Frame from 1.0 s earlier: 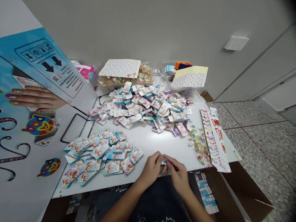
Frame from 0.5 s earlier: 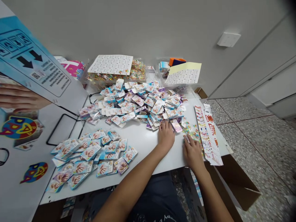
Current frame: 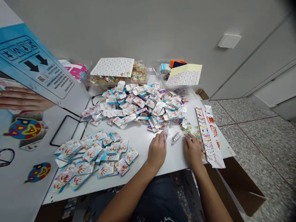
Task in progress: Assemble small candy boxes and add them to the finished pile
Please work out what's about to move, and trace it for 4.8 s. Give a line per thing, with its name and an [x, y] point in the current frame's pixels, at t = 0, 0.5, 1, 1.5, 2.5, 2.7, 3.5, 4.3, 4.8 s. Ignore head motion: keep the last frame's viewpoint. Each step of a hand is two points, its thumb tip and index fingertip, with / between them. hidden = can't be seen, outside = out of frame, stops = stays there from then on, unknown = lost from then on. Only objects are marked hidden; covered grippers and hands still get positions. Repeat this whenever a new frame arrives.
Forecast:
small purple candy box: [165, 134] [150, 153] [151, 159] [151, 156] [151, 167] [154, 174] [147, 176] [148, 170] [145, 175]
nail sticker strip: [188, 136] [186, 138] [187, 139] [188, 137] [160, 163] [159, 163] hidden hidden hidden
left hand: [162, 141]/[165, 132] [147, 163]/[153, 156] [149, 162]/[152, 155] [157, 155]/[151, 150] [157, 168]/[158, 169] [161, 180]/[160, 170] [149, 165]/[151, 169] [151, 165]/[152, 169] [149, 170]/[150, 167]
right hand: [186, 140]/[184, 137] [182, 142]/[183, 139] [186, 144]/[185, 142] [184, 137]/[185, 139] [157, 163]/[156, 164] [156, 164]/[154, 158] [151, 174]/[146, 172] [151, 168]/[152, 170] [151, 170]/[153, 174]

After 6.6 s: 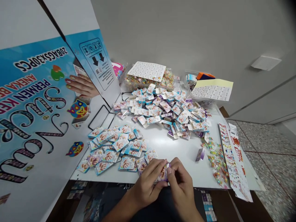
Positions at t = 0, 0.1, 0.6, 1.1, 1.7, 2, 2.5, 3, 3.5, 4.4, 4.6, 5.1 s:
small purple candy box: [163, 172] [163, 171] [162, 171] [126, 142] [123, 140] [121, 140] [118, 139] stops
nail sticker strip: hidden hidden hidden hidden [233, 148] [229, 150] [251, 149] [187, 155] [177, 153] [190, 173] [199, 175] [203, 180]
left hand: [165, 184]/[167, 161] [164, 182]/[167, 160] [162, 178]/[166, 163] [129, 141]/[128, 134] [129, 140]/[127, 133] [139, 144]/[139, 138] [159, 155]/[163, 147] [182, 159]/[178, 166] [169, 143]/[175, 146] [193, 173]/[187, 168] [200, 174]/[194, 169] [194, 169]/[192, 161]
right hand: [170, 168]/[171, 179] [169, 171]/[169, 180] [162, 171]/[164, 177] [195, 162]/[193, 163] [231, 151]/[229, 141] [227, 150]/[223, 143] [252, 150]/[250, 147] [199, 148]/[205, 136] [184, 164]/[180, 156] [193, 177]/[185, 171] [200, 177]/[195, 169] [207, 181]/[203, 174]

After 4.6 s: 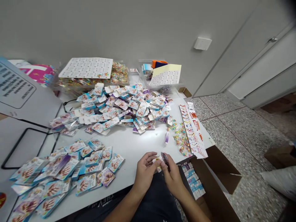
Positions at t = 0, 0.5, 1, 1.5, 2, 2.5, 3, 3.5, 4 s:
small purple candy box: [166, 138] [166, 138] [162, 142] [147, 158] [136, 165] [133, 164] [134, 165] [137, 174] [134, 184]
nail sticker strip: [161, 160] [168, 161] [190, 153] [182, 148] [172, 146] [149, 157] [144, 163] [145, 165] [139, 178]
left hand: [161, 159]/[158, 156] [159, 156]/[156, 149] [161, 145]/[165, 141] [146, 160]/[147, 156] [141, 165]/[137, 163] [138, 164]/[136, 161] [128, 170]/[133, 152] [140, 178]/[136, 169] [145, 192]/[141, 182]
right hand: [162, 162]/[159, 156] [171, 161]/[168, 156] [183, 157]/[186, 150] [178, 150]/[177, 145] [167, 144]/[165, 145] [145, 155]/[150, 150] [139, 161]/[142, 159] [141, 162]/[144, 154] [141, 175]/[139, 178]

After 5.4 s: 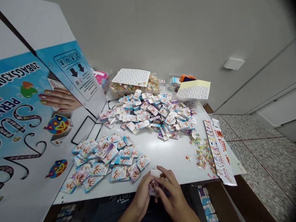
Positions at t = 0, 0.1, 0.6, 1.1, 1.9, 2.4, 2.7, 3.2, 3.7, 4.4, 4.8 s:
small purple candy box: [154, 184] [152, 188] [156, 192] [158, 189] [160, 171] [160, 176] [161, 178] [160, 173] [160, 175] [161, 169] [161, 170]
left hand: [156, 174]/[157, 178] [154, 174]/[154, 179] [156, 175]/[158, 179] [158, 174]/[160, 178] [164, 169]/[161, 166] [169, 183]/[168, 169] [168, 189]/[167, 167] [163, 179]/[165, 162] [162, 178]/[164, 162] [161, 173]/[162, 160] [160, 177]/[161, 158]
right hand: [159, 187]/[153, 179] [157, 187]/[152, 181] [156, 180]/[155, 183] [161, 182]/[162, 187] [168, 166]/[169, 171] [165, 169]/[170, 178] [166, 171]/[171, 181] [165, 171]/[165, 180] [162, 170]/[164, 182] [167, 173]/[164, 172] [167, 173]/[164, 168]

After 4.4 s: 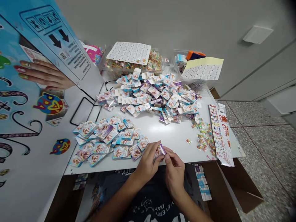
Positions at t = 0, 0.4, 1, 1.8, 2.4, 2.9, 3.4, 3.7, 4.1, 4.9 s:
small purple candy box: [160, 151] [160, 152] [156, 153] [146, 142] [139, 138] stops
nail sticker strip: hidden hidden hidden [225, 130] [220, 120] [172, 156] [166, 153] [171, 152] [178, 154] [189, 139]
left hand: [161, 154]/[162, 142] [160, 158]/[161, 141] [157, 158]/[156, 141] [146, 144]/[151, 139] [156, 151]/[161, 149] [170, 144]/[173, 146] [163, 142]/[163, 148] [168, 146]/[166, 155] [166, 141]/[170, 151] [170, 129]/[168, 135]
right hand: [166, 155]/[164, 153] [167, 154]/[163, 150] [160, 162]/[156, 153] [223, 136]/[222, 138] [220, 124]/[217, 123] [180, 153]/[171, 145] [163, 154]/[163, 153] [170, 150]/[167, 153] [181, 150]/[176, 155] [186, 142]/[183, 139]

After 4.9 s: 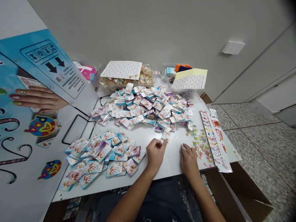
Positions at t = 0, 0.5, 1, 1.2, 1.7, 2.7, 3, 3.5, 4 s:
small blue and white candy box: [166, 135] [166, 143] [182, 139] [182, 146] [163, 157] [157, 163] [155, 163] stops
nail sticker strip: [184, 148] [184, 148] [191, 150] [191, 150] [179, 153] [165, 159] [161, 158] [158, 158] [162, 163]
left hand: [164, 139]/[162, 146] [162, 159]/[170, 154] [178, 147]/[181, 140] [179, 148]/[179, 144] [165, 158]/[161, 150] [163, 164]/[161, 157] [162, 163]/[160, 159] [159, 162]/[158, 158] [161, 164]/[155, 157]
right hand: [181, 151]/[179, 148] [180, 152]/[179, 154] [193, 153]/[188, 157] [192, 152]/[187, 159] [182, 154]/[182, 163] [171, 149]/[170, 147] [166, 151]/[162, 150] [161, 150]/[152, 151] [160, 162]/[160, 161]

